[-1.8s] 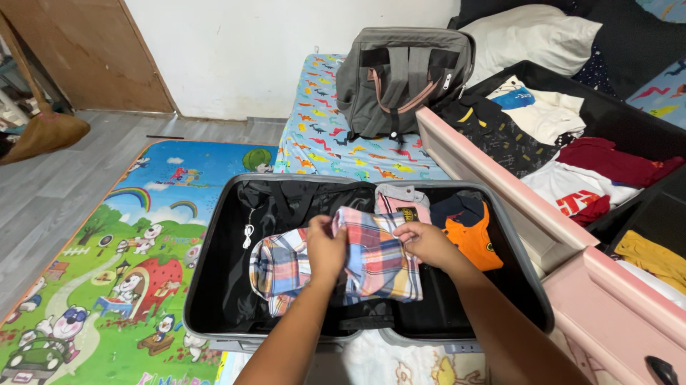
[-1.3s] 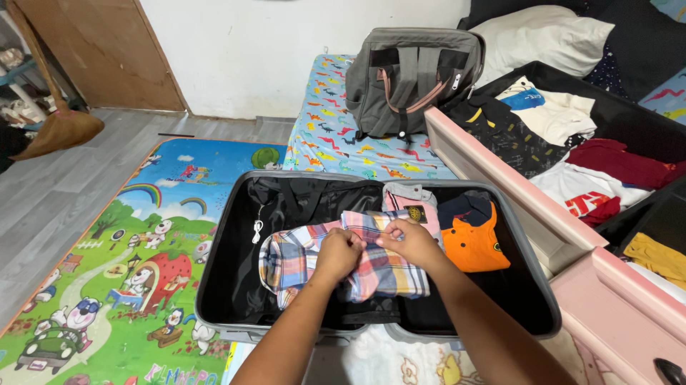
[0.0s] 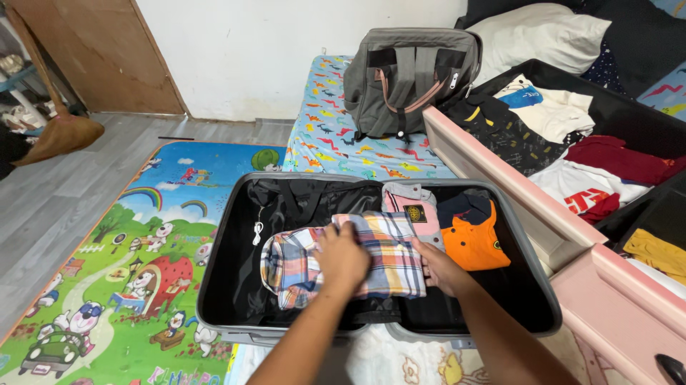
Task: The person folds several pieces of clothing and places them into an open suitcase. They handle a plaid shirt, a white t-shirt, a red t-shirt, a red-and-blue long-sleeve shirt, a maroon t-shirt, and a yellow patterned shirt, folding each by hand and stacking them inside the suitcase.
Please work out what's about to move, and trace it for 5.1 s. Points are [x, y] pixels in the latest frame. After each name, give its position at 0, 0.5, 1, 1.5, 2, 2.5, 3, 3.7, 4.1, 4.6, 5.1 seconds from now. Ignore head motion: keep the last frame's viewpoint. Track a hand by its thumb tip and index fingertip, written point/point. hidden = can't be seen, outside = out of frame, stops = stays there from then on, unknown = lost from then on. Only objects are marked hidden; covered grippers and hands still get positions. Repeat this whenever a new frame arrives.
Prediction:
plaid shirt: [345, 260] [370, 242] [406, 231] [364, 232] [354, 233] [359, 225] [359, 227] [366, 240] [365, 239] [369, 241] [386, 201]
left hand: [358, 249]/[347, 224] [414, 252]/[393, 217] [422, 209]/[417, 198] [328, 202]/[355, 215] [328, 220]/[332, 225] [333, 207]/[338, 208] [338, 223]/[316, 209] [348, 232]/[340, 213] [339, 232]/[339, 231] [335, 233]/[341, 225] [327, 200]/[348, 203]
right hand: [414, 243]/[407, 248] [430, 221]/[422, 212] [449, 215]/[453, 205] [344, 249]/[350, 215] [357, 249]/[361, 215] [396, 258]/[391, 228] [376, 255]/[380, 219] [356, 234]/[367, 203] [383, 227]/[395, 210] [400, 226]/[395, 218] [385, 235]/[365, 215]

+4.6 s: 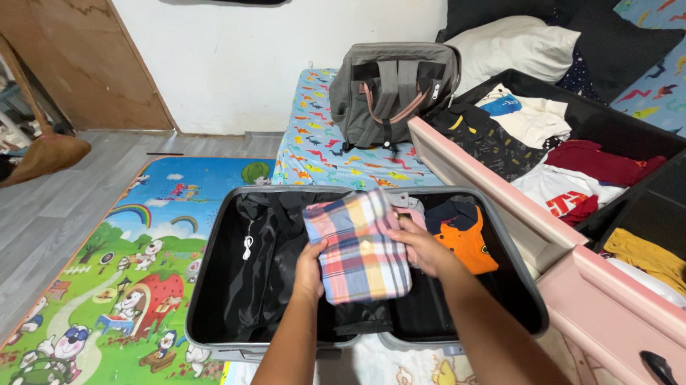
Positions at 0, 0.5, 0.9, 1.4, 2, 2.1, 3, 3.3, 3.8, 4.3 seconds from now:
plaid shirt: [358, 247] [373, 207] [362, 250] [366, 250] [393, 238] [414, 231] [452, 224] [451, 224] [449, 217] [449, 228]
left hand: [325, 241]/[331, 232] [316, 208]/[337, 210] [340, 241]/[329, 228] [341, 244]/[333, 237] [369, 230]/[365, 219] [392, 229]/[386, 213] [429, 224]/[413, 209] [430, 222]/[412, 212] [452, 226]/[439, 202] [453, 228]/[436, 212]
right hand: [387, 231]/[382, 224] [373, 240]/[352, 222] [374, 253]/[370, 231] [410, 235]/[401, 248] [424, 235]/[419, 228] [447, 229]/[441, 218] [474, 217]/[483, 205] [475, 218]/[483, 206] [455, 215]/[457, 195] [449, 228]/[451, 207]

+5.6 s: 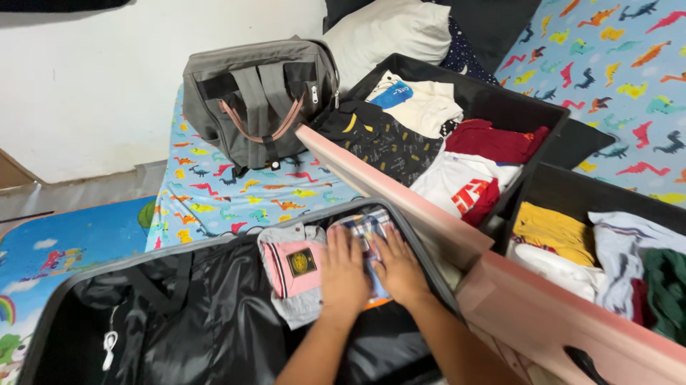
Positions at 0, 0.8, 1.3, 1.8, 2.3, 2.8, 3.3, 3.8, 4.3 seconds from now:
plaid shirt: [370, 255] [378, 275] stops
white t-shirt with red letters: [459, 185] [460, 184] [452, 181] [366, 199] [216, 339] [192, 348] [302, 312] [294, 343] [276, 325]
left hand: [364, 268]/[353, 234] [370, 236]/[346, 200] [413, 243]/[404, 200] [286, 218]/[322, 212] [174, 322]/[232, 293] [98, 319]/[173, 280] [198, 283]/[218, 273] [252, 320]/[199, 285] [239, 300]/[259, 268]
right hand: [374, 262]/[375, 234] [449, 208]/[453, 207] [451, 184]/[447, 178] [325, 250]/[319, 239] outside [228, 316]/[244, 311] [316, 276]/[260, 265] [305, 296]/[249, 299] [323, 285]/[278, 269]

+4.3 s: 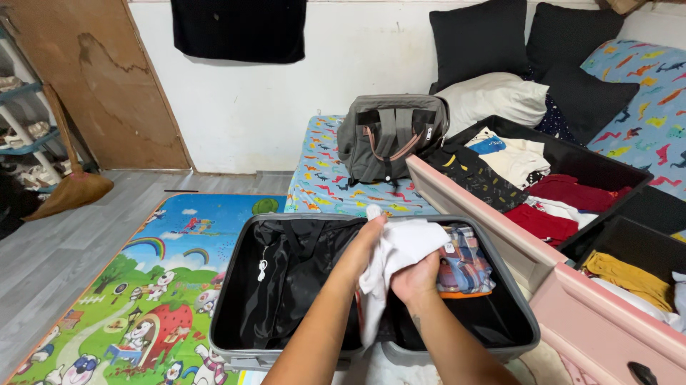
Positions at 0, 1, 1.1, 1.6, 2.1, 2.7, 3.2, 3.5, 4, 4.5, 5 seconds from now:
white t-shirt with red letters: [394, 257] [374, 273] [374, 279] [363, 298] [345, 289] [360, 288] [367, 287] [374, 285] stops
left hand: [384, 228]/[391, 218] [279, 266]/[286, 234] [277, 278]/[283, 245] [262, 301]/[268, 271] [280, 271]/[287, 243] [324, 257]/[327, 231] [412, 278]/[402, 249] [335, 270]/[328, 263] [335, 292]/[334, 292] [352, 290]/[329, 286] [352, 300]/[346, 270]
right hand: [434, 233]/[404, 220] [463, 245]/[456, 236] [465, 250]/[457, 243] [459, 288]/[453, 259] [394, 270]/[386, 244] [406, 277]/[404, 275] [405, 273]/[394, 278] [393, 272]/[406, 263] [387, 286]/[389, 270] [407, 275]/[400, 270] [394, 287]/[398, 271]

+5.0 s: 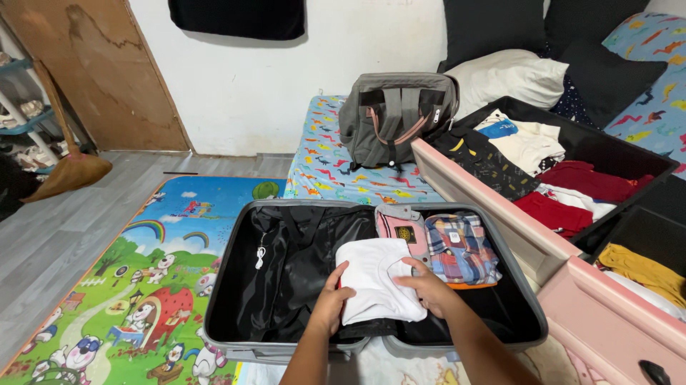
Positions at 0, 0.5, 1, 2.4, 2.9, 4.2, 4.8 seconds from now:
white t-shirt with red letters: [378, 280] [404, 258] [461, 233] [462, 240] stops
red t-shirt: [553, 214] [553, 214] [553, 214] [553, 214] [553, 214] [528, 208] [555, 194]
left hand: [355, 293]/[349, 262] [383, 281]/[376, 238] [446, 258]/[433, 220] [449, 244]/[439, 221] [471, 234]/[461, 209] [517, 208]/[521, 202] [555, 193]/[521, 168]
right hand: [399, 281]/[403, 264] [430, 275]/[428, 243] [488, 243]/[483, 217] [448, 243]/[451, 220] [480, 194]/[490, 177] [533, 217]/[547, 206] [578, 173]/[589, 166]

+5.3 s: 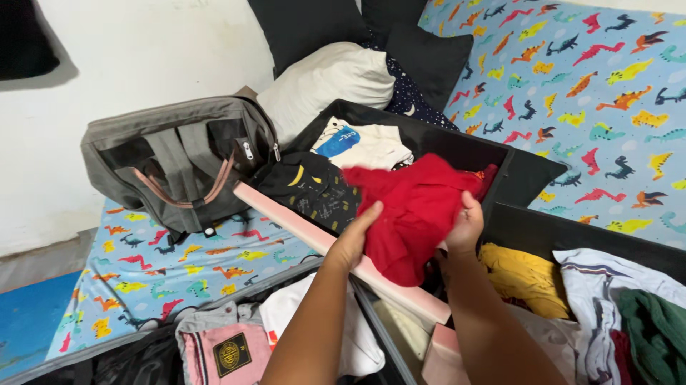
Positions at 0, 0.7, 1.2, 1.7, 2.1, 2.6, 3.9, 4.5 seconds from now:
red t-shirt: [412, 214] [294, 296] outside outside outside outside outside outside
left hand: [378, 203]/[395, 207] [252, 285]/[272, 246] outside outside outside outside outside outside
right hand: [467, 192]/[443, 176] [342, 257]/[329, 228] [157, 369]/[154, 293] [134, 367]/[137, 322] [116, 373]/[108, 330] outside outside [140, 377]/[131, 359]

